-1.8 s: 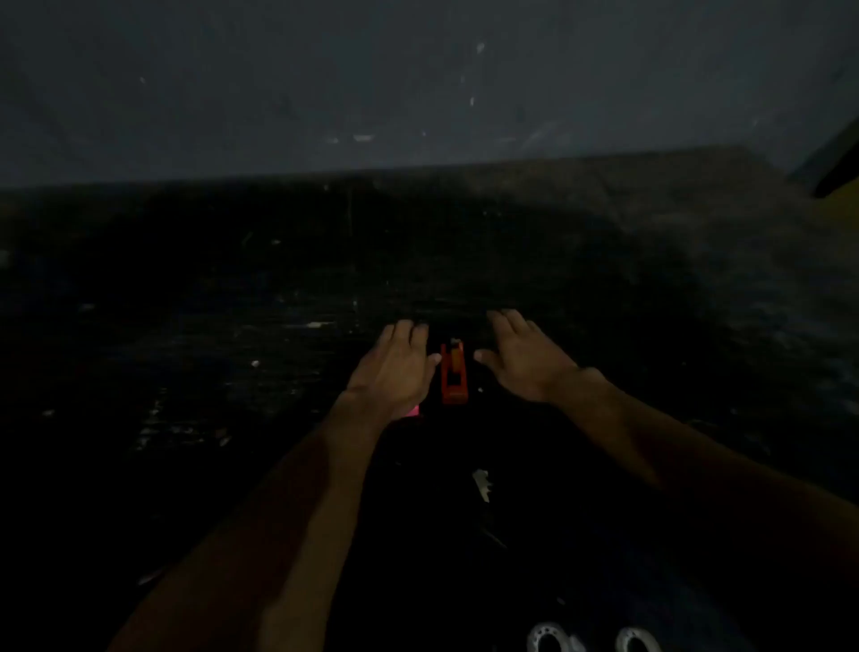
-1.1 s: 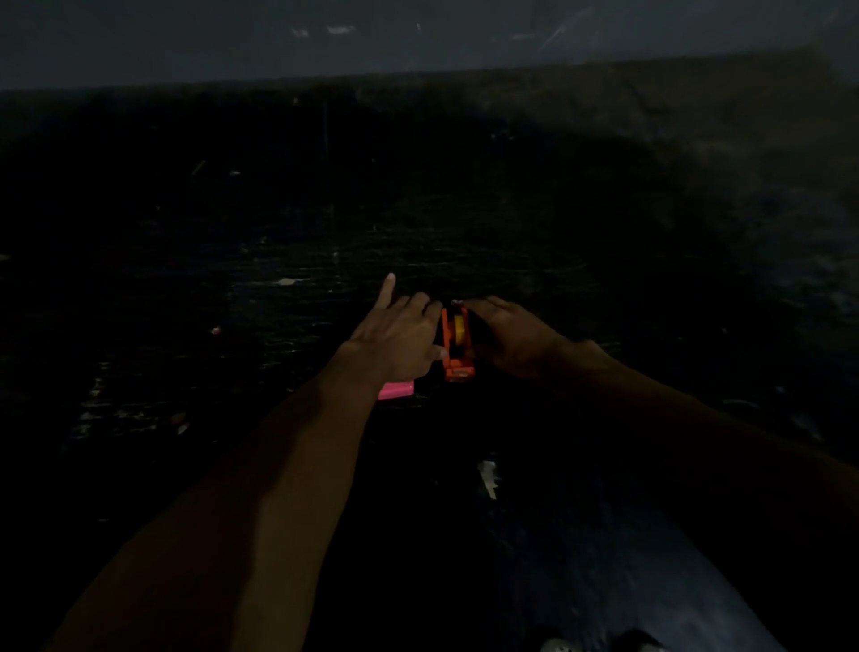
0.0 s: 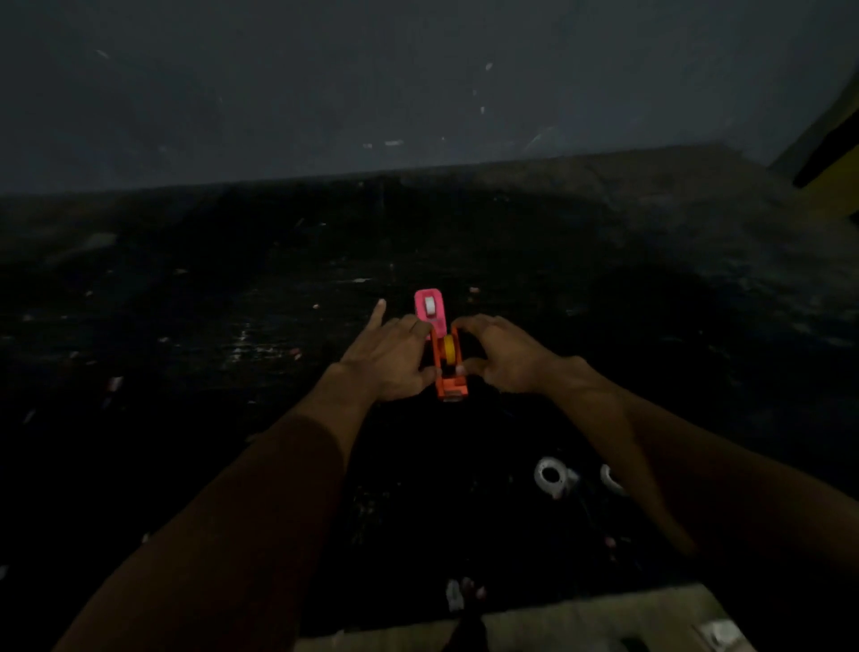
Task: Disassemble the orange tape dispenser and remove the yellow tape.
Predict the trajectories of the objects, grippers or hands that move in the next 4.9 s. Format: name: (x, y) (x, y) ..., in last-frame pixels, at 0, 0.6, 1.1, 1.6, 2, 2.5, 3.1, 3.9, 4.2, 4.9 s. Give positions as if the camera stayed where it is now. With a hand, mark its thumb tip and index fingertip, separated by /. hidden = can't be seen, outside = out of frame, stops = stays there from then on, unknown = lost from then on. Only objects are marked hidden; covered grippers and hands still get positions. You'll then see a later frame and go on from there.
orange tape dispenser body with cutter: (455, 368) (462, 484) (467, 483) (469, 481) (462, 480) (468, 476) (467, 475) (463, 478) stops
orange tape dispenser side plate: (438, 363) (444, 480) (447, 476) (424, 479) (395, 486) (401, 515) (396, 519) (392, 496) stops
yellow tape roll: (450, 350) (458, 461) (461, 461) (463, 461) (460, 459) (466, 456) (464, 453) (457, 457) (427, 446) (456, 418)
left hand: (441, 371)/(432, 331) (449, 484)/(443, 431) (455, 487)/(450, 444) (430, 486)/(426, 440) (403, 494)/(391, 448) (408, 480)/(416, 447) (386, 509)/(426, 498) (455, 453)/(453, 440) (426, 437)/(428, 425) (455, 415)/(460, 400)
right hand: (457, 368)/(448, 329) (467, 478)/(459, 432) (469, 487)/(463, 431) (472, 484)/(463, 433) (466, 485)/(459, 431) (472, 481)/(465, 426) (471, 478)/(464, 422) (463, 481)/(456, 425) (467, 481)/(458, 427) (566, 428)/(546, 412)

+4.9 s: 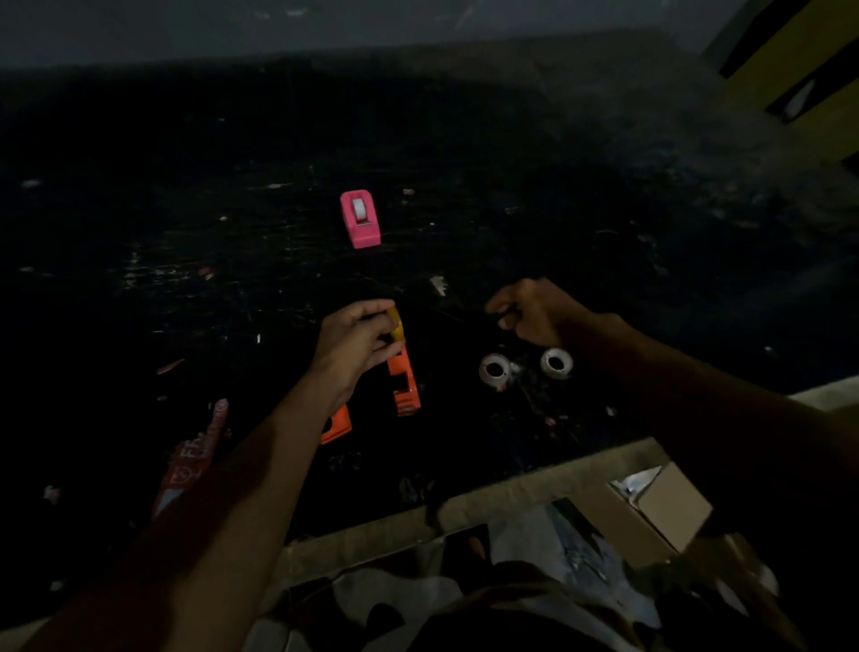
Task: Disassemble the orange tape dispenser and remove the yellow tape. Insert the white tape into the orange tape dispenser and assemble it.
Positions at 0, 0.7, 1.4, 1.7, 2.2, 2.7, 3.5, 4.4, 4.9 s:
orange tape dispenser body with cutter: (404, 382) (404, 382) (404, 382) (404, 382) (404, 382) (404, 382) (403, 376) (379, 356) (377, 362)
yellow tape roll: (395, 324) (446, 326) (478, 368) stops
white tape roll: (497, 370) (497, 347) (521, 291) (457, 310) (384, 344) (382, 356) (362, 360) (362, 339) (363, 343)
left hand: (394, 321)/(398, 305) (450, 319)/(444, 308) (475, 333)/(474, 319) (417, 328)/(432, 311) (381, 351)/(387, 337) (375, 368)/(386, 344) (368, 370)/(367, 341) (367, 346)/(367, 318) (368, 362)/(367, 321)
right hand: (508, 324)/(488, 311) (491, 357)/(487, 345) (509, 279)/(509, 282) (454, 288)/(454, 305) (385, 314)/(390, 328) (390, 328)/(389, 329) (406, 389)/(397, 337) (380, 367)/(375, 314) (385, 372)/(372, 328)

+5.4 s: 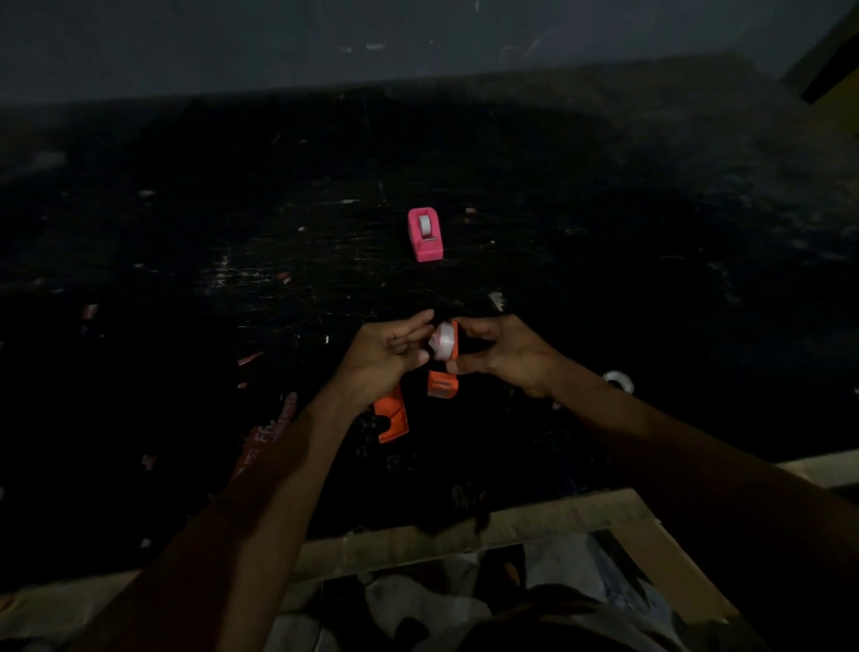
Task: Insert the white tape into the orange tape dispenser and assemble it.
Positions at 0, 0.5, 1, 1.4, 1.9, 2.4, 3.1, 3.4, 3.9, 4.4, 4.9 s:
orange tape dispenser body with cutter: (450, 363) (455, 358) (460, 352) (460, 348) (457, 349) (466, 350) (471, 356) (467, 349) (455, 352) (449, 323) (435, 311)
orange tape dispenser side plate: (391, 415) (387, 381) (385, 336) (407, 339) (422, 338) (431, 346) (435, 352) (439, 346) (431, 349) (425, 319) (409, 310)
white tape roll: (443, 341) (449, 337) (453, 331) (454, 329) (450, 329) (458, 333) (460, 338) (458, 330) (442, 335) (436, 305) (422, 293)
left hand: (423, 362)/(427, 316) (406, 405)/(370, 383) (400, 328)/(408, 330) (421, 330)/(413, 296) (426, 332)/(426, 299) (435, 340)/(432, 309) (438, 344)/(441, 317) (441, 340)/(441, 311) (434, 348)/(438, 314) (430, 333)/(442, 299) (419, 332)/(429, 292)
right hand: (452, 372)/(443, 330) (454, 367)/(448, 324) (458, 358)/(452, 309) (458, 355)/(451, 305) (455, 357)/(446, 304) (466, 357)/(455, 306) (471, 361)/(457, 311) (468, 358)/(458, 307) (451, 360)/(449, 306) (445, 331)/(443, 283) (436, 329)/(426, 274)

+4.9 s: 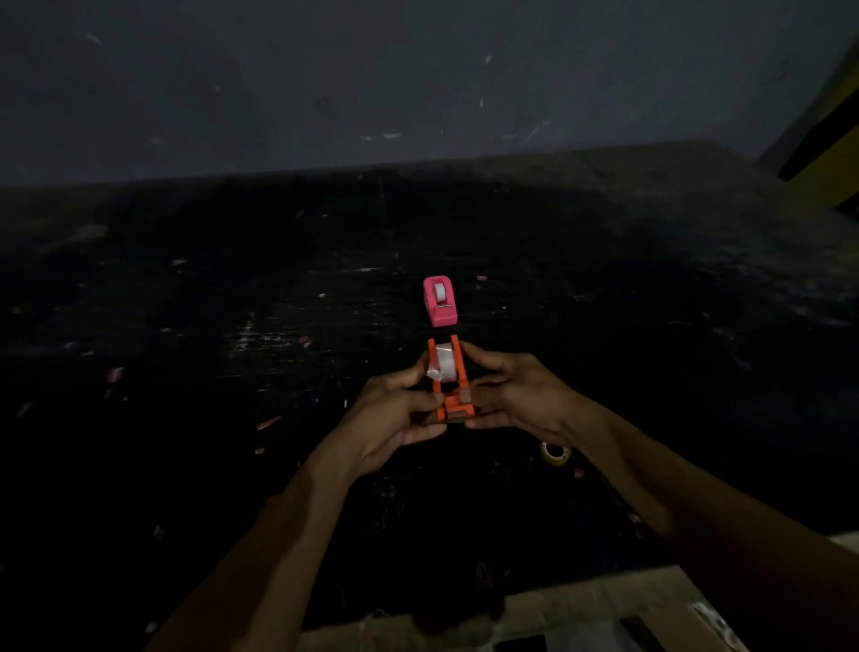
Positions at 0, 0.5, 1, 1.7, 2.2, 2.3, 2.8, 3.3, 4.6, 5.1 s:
orange tape dispenser body with cutter: (460, 380) (450, 379) (460, 391) (503, 337) (491, 309) stops
orange tape dispenser side plate: (436, 379) (427, 378) (438, 389) (489, 331) (478, 298) stops
white tape roll: (446, 362) (437, 360) (449, 371) (494, 324) (484, 298) stops
left hand: (443, 400)/(452, 360) (430, 403)/(442, 362) (443, 407)/(436, 351) (506, 338)/(505, 302) (485, 304)/(484, 292) (483, 299)/(480, 288) (483, 300)/(476, 295) (464, 299)/(474, 297) (468, 299)/(467, 294) (483, 299)/(474, 298)
right hand: (461, 397)/(451, 344) (447, 396)/(439, 343) (456, 404)/(456, 355) (508, 335)/(496, 319) (499, 300)/(489, 289) (496, 299)/(488, 288) (499, 299)/(494, 288) (478, 291)/(469, 277) (493, 295)/(491, 291) (493, 320)/(483, 301)

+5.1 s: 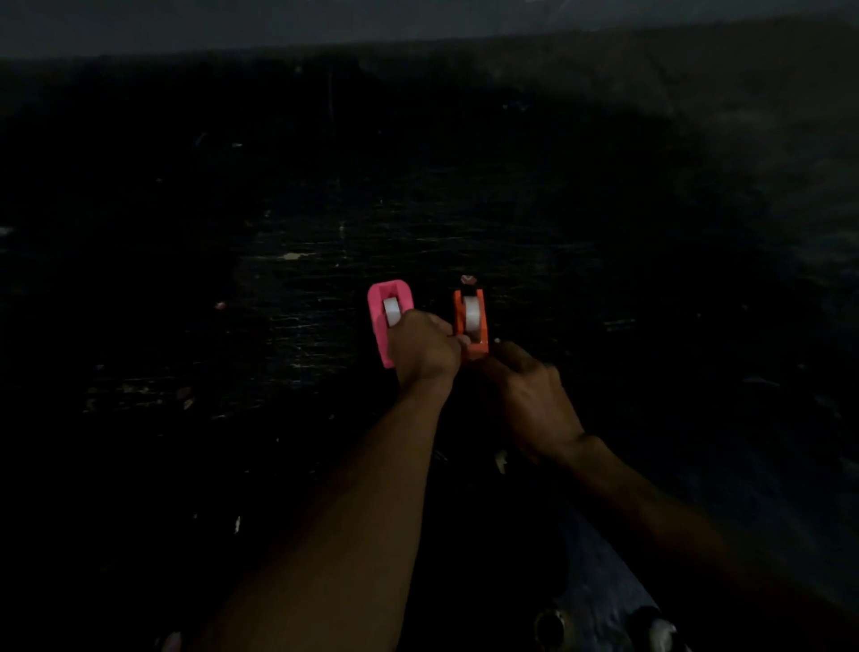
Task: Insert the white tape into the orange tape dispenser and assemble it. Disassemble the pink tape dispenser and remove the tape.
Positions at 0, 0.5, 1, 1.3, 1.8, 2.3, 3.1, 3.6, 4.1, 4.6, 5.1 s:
pink tape dispenser: (391, 323) (391, 323) (391, 323) (391, 323) (391, 323) (391, 323) (408, 504) outside outside outside (384, 644)
thin white tape roll: (392, 312) (392, 312) (392, 312) (392, 312) (392, 312) (392, 312) (402, 488) outside (437, 637) (437, 651) outside
left hand: (464, 336)/(452, 328) (472, 340)/(455, 334) (471, 341)/(459, 338) (451, 334)/(459, 332) (446, 336)/(459, 331) (361, 323)/(369, 312) (401, 545)/(386, 468) outside/(396, 640) outside/(410, 596) outside/(422, 620) outside/(331, 589)
right hand: (474, 393)/(462, 354) (478, 401)/(474, 387) (474, 366)/(481, 331) (471, 359)/(474, 333) (472, 348)/(475, 328) (487, 323)/(482, 302) (429, 528)/(433, 506) outside outside/(426, 638) outside/(430, 644) outside

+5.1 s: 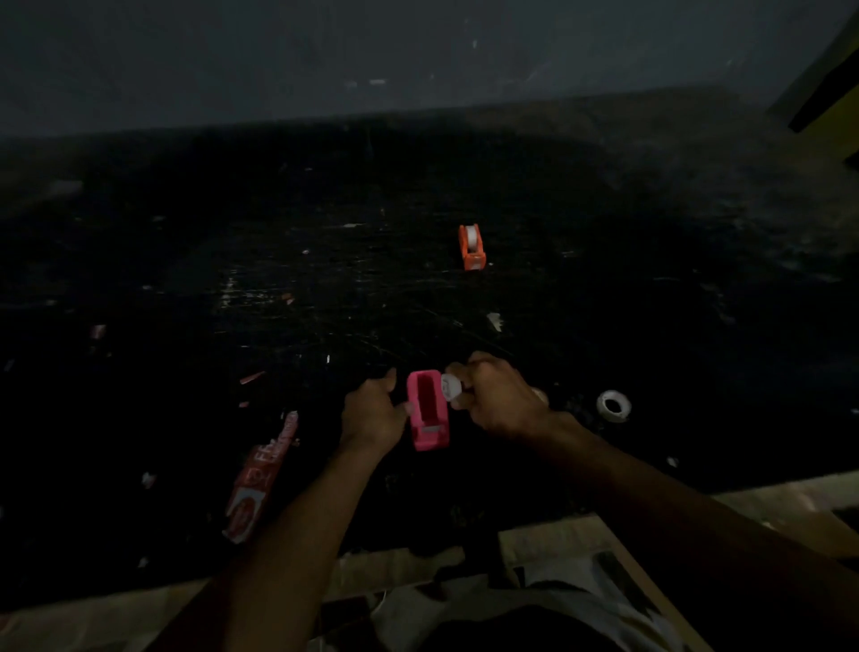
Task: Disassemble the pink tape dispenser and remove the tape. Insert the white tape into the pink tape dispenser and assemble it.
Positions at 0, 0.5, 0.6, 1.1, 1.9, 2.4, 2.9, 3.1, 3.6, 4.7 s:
white tape roll: (613, 406) (613, 406) (613, 406) (613, 406) (613, 406) (613, 406) (604, 395) (570, 386) (496, 352) (459, 356)
thin white tape roll: (451, 387) (456, 412) (462, 417) (507, 400) (487, 404) stops
small tape dispenser spindle: hidden (446, 413) (451, 418) (453, 411) (496, 385) (529, 394) (561, 403) (551, 385) (483, 356) (449, 359)
left hand: (415, 408)/(395, 370) (449, 412)/(446, 390) (455, 418)/(449, 397) (454, 415)/(448, 399) (490, 388)/(498, 374) (575, 391)/(581, 383) (558, 404)/(561, 391) (552, 384)/(549, 373) (481, 358)/(481, 340) (447, 362)/(443, 343)
right hand: (456, 401)/(450, 388) (454, 427)/(440, 413) (466, 431)/(444, 411) (505, 401)/(500, 393) (528, 395)/(531, 372) (634, 412)/(618, 387) (615, 409)/(604, 394) (583, 412)/(570, 371) (507, 369)/(496, 335) (468, 366)/(453, 348)

